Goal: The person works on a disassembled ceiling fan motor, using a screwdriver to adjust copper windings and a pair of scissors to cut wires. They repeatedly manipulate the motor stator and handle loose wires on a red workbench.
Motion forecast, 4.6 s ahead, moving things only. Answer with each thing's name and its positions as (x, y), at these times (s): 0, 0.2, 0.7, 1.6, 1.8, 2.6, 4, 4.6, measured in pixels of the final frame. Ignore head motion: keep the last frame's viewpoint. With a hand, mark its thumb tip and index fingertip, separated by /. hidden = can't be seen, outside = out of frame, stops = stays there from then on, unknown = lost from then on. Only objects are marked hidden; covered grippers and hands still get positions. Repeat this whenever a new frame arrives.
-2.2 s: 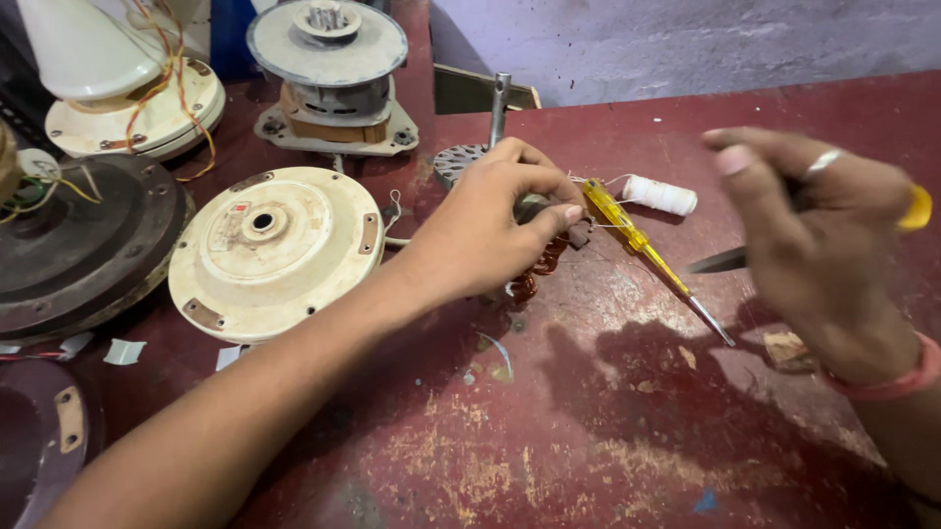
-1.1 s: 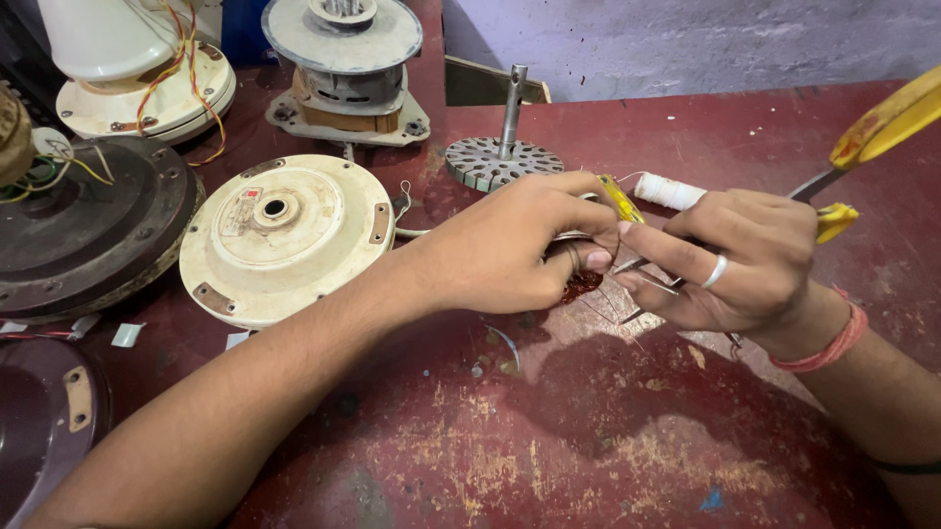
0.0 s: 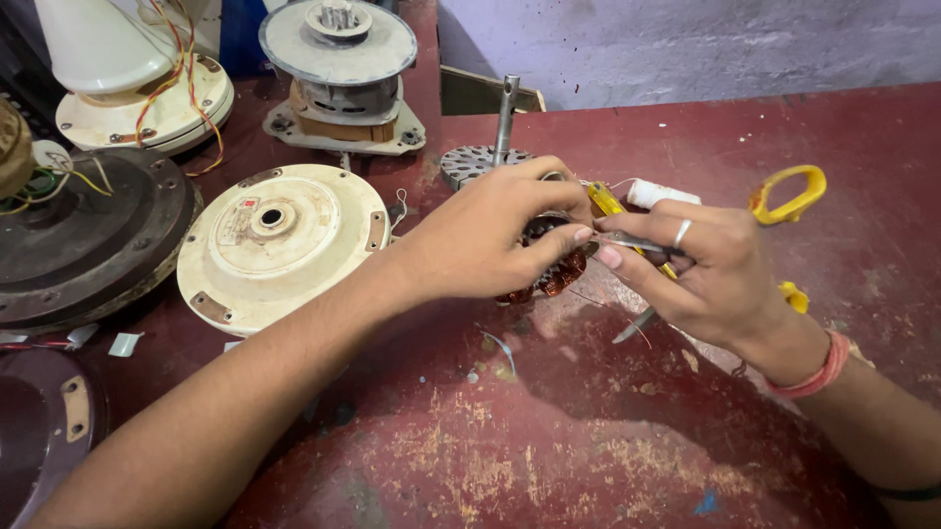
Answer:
yellow-handled scissors: (735, 242) (738, 239) (779, 269) (813, 229) (806, 236) (789, 209) (753, 187) (826, 180)
copper-wound motor stator: (544, 257) (546, 256) (541, 261) (532, 284) (525, 293) (520, 309) (518, 316) (520, 308)
left hand: (581, 238)/(582, 223) (585, 241)/(582, 226) (585, 240)/(600, 212) (542, 260)/(568, 255) (573, 253)/(562, 246) (573, 280)/(572, 278) (570, 296)/(565, 295) (572, 292)/(563, 288)
right hand: (609, 258)/(611, 223) (609, 249)/(610, 224) (755, 190)/(728, 192) (678, 194)/(685, 181) (662, 213)/(671, 199) (635, 267)/(634, 236) (591, 298)/(599, 271) (642, 289)/(658, 270)

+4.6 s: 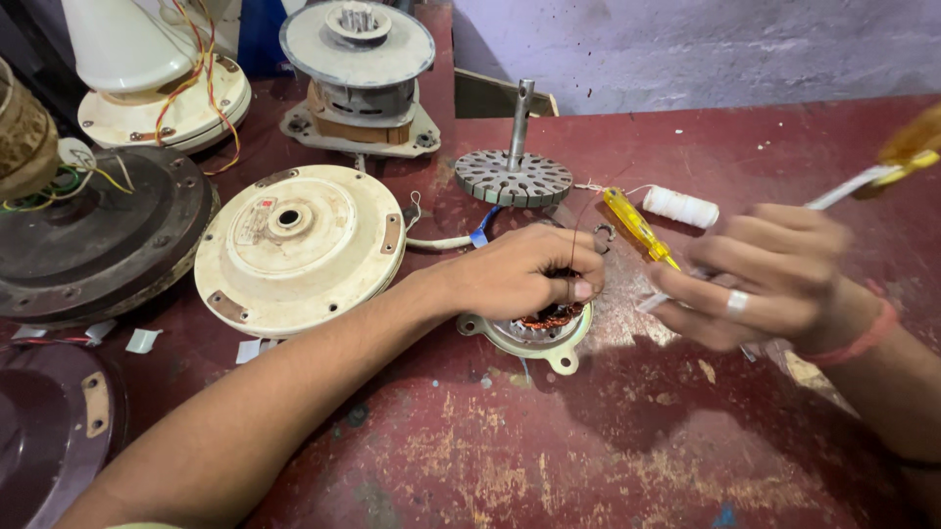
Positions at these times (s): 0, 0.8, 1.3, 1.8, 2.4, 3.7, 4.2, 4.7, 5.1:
yellow-handled scissors: (853, 188) (757, 191) (815, 195) (850, 276) (804, 282) (795, 257) (843, 232) (879, 262) (872, 266)
left hand: (588, 296)/(579, 291) (589, 291)/(590, 287) (572, 287)/(575, 287) (593, 265)/(588, 260) (590, 267)/(592, 265) (602, 267)/(580, 272) (592, 259)/(584, 260) (554, 223)/(555, 213) (568, 243)/(576, 233)
right hand: (659, 294)/(677, 275) (622, 294)/(616, 266) (660, 291)/(665, 272) (673, 240)/(689, 234) (623, 254)/(624, 261) (611, 255)/(618, 257) (784, 131)/(759, 163) (726, 193)/(742, 193) (731, 205)/(741, 203)

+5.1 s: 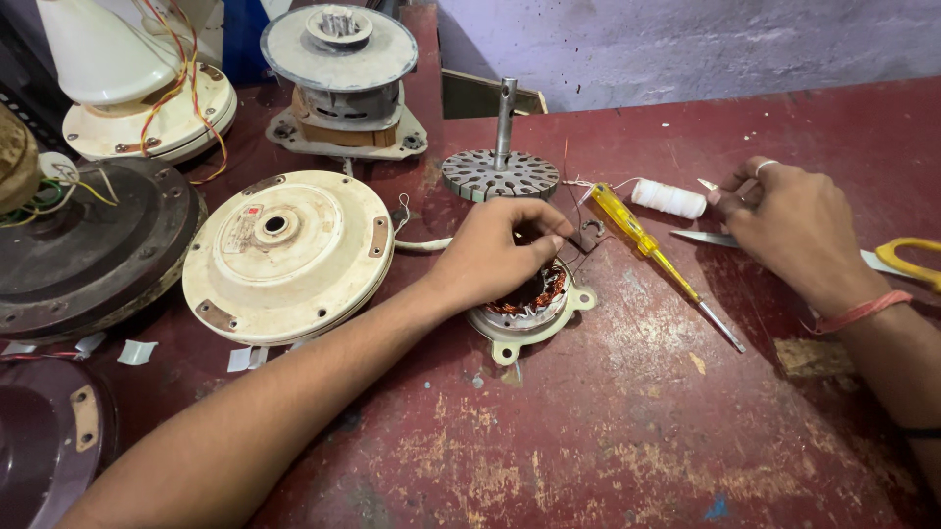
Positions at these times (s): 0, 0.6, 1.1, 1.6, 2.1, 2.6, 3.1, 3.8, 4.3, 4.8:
yellow-handled scissors: (856, 259) (821, 255) stops
copper-wound motor stator: (520, 298) (533, 298) (525, 306) (522, 309) (524, 310) (525, 310) (531, 310) (529, 316) stops
left hand: (556, 245)/(564, 234) (533, 241)/(538, 221) (555, 270)/(562, 218) (567, 271)/(573, 201) (566, 275)/(574, 205) (568, 265)/(571, 205) (573, 257)/(574, 201) (576, 254)/(587, 248) (565, 232)/(577, 230) (578, 223)/(593, 220)
right hand: (720, 200)/(730, 196) (698, 175)/(698, 170) (583, 262)/(581, 264) (634, 216)/(627, 229) (613, 249)/(605, 247) (788, 132)/(786, 140) (571, 241)/(574, 230) (808, 110)/(818, 118) (767, 217)/(752, 198) (833, 235)/(815, 232)

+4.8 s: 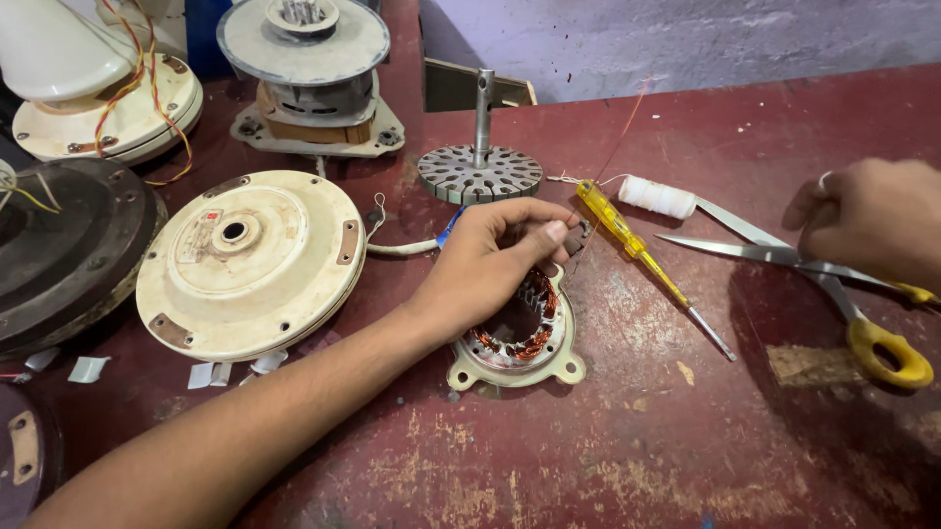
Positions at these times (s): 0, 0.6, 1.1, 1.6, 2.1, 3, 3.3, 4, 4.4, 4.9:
yellow-handled scissors: (794, 259) (794, 259) (813, 260) (804, 210) (795, 148) (666, 216) (656, 218) (646, 214) (683, 153) (790, 150)
left hand: (560, 227)/(577, 224) (559, 242)/(580, 204) (560, 213)/(591, 194) (558, 205)/(589, 218) (557, 199)/(576, 205) (536, 187)/(554, 195) (552, 196)/(570, 205) (563, 219)/(578, 216) (569, 222)/(584, 192) (529, 241)/(541, 162)
right hand: (827, 233)/(808, 229) (858, 337)/(832, 227) (851, 357)/(803, 249) (857, 258)/(830, 226) (769, 216)/(769, 137) (745, 329)/(696, 211) (726, 318)/(689, 216) (725, 291)/(696, 226) (739, 236)/(714, 176) (799, 189)/(850, 153)

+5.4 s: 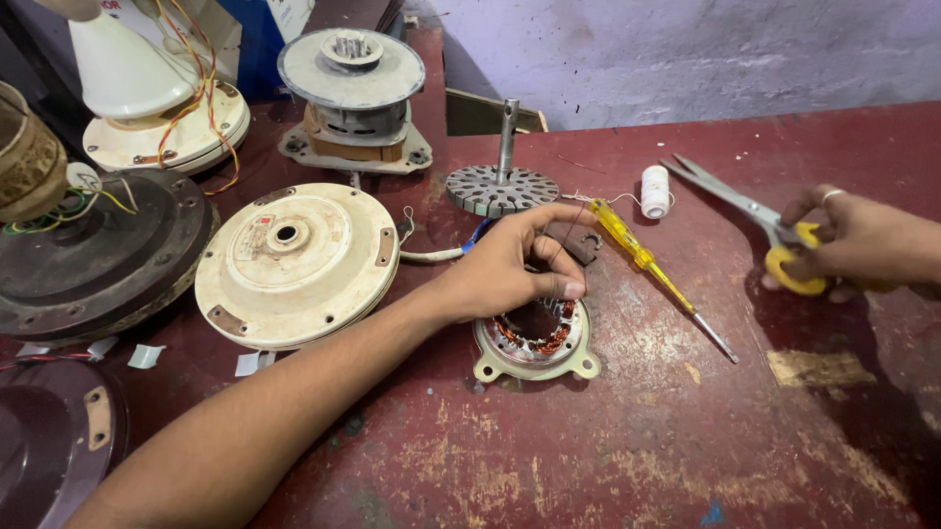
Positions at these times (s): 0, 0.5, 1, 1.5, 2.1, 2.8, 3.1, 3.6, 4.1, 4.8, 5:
yellow-handled scissors: (762, 216) (750, 237) (748, 236) (748, 236) (748, 236) (748, 236) (748, 236) (748, 236) (748, 236) (753, 250) (763, 246)
copper-wound motor stator: (532, 326) (535, 329) (535, 319) (537, 316) (534, 313) (534, 315) (532, 320) (539, 326) (544, 325) (548, 327) (553, 328)
left hand: (578, 292)/(596, 219) (579, 289)/(588, 209) (571, 199)/(539, 141) (523, 235)/(539, 201) (509, 232)/(531, 232) (522, 222)/(532, 224) (529, 223)/(540, 229) (561, 259)/(568, 245) (557, 244)/(568, 238) (528, 246)/(532, 225) (552, 274)/(563, 265)
right hand: (782, 259)/(792, 232) (762, 308)/(787, 259) (590, 288)/(589, 259) (576, 274)/(571, 270) (611, 257)/(597, 240) (556, 253)/(553, 230) (610, 181)/(616, 172) (721, 173)/(736, 163) (722, 213)/(740, 195) (700, 225)/(720, 219) (714, 221)/(719, 217)

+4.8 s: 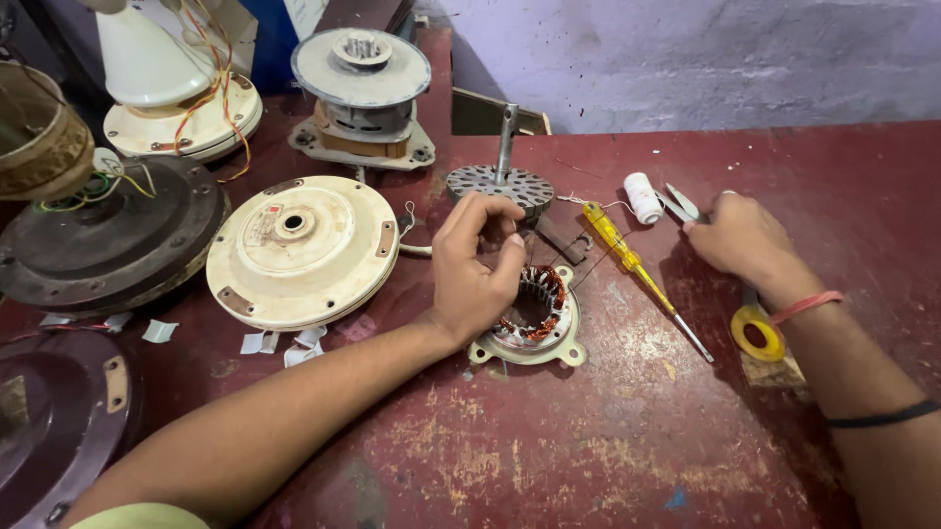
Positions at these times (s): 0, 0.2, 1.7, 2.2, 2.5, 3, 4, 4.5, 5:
yellow-handled scissors: (728, 250) (737, 246) (689, 280) (631, 252) (639, 248) (653, 235) (680, 211) (731, 271) (659, 293)
copper-wound motor stator: (528, 314) (531, 315) (497, 290) (493, 292) (493, 292) (497, 299) (490, 302) (502, 297) (510, 299)
left hand: (512, 238)/(516, 218) (532, 265)/(542, 257) (546, 246)/(550, 238) (550, 255)/(552, 253) (549, 257)/(559, 252) (547, 264)/(564, 253) (551, 280)/(548, 282) (551, 250)/(546, 245) (557, 256)/(553, 247)
right hand: (687, 226)/(706, 220) (699, 222)/(705, 218) (626, 244)/(629, 230) (561, 250)/(590, 251) (564, 250)/(589, 251) (679, 170)/(681, 207) (590, 281)/(628, 265) (632, 246)/(685, 290) (575, 242)/(614, 287)

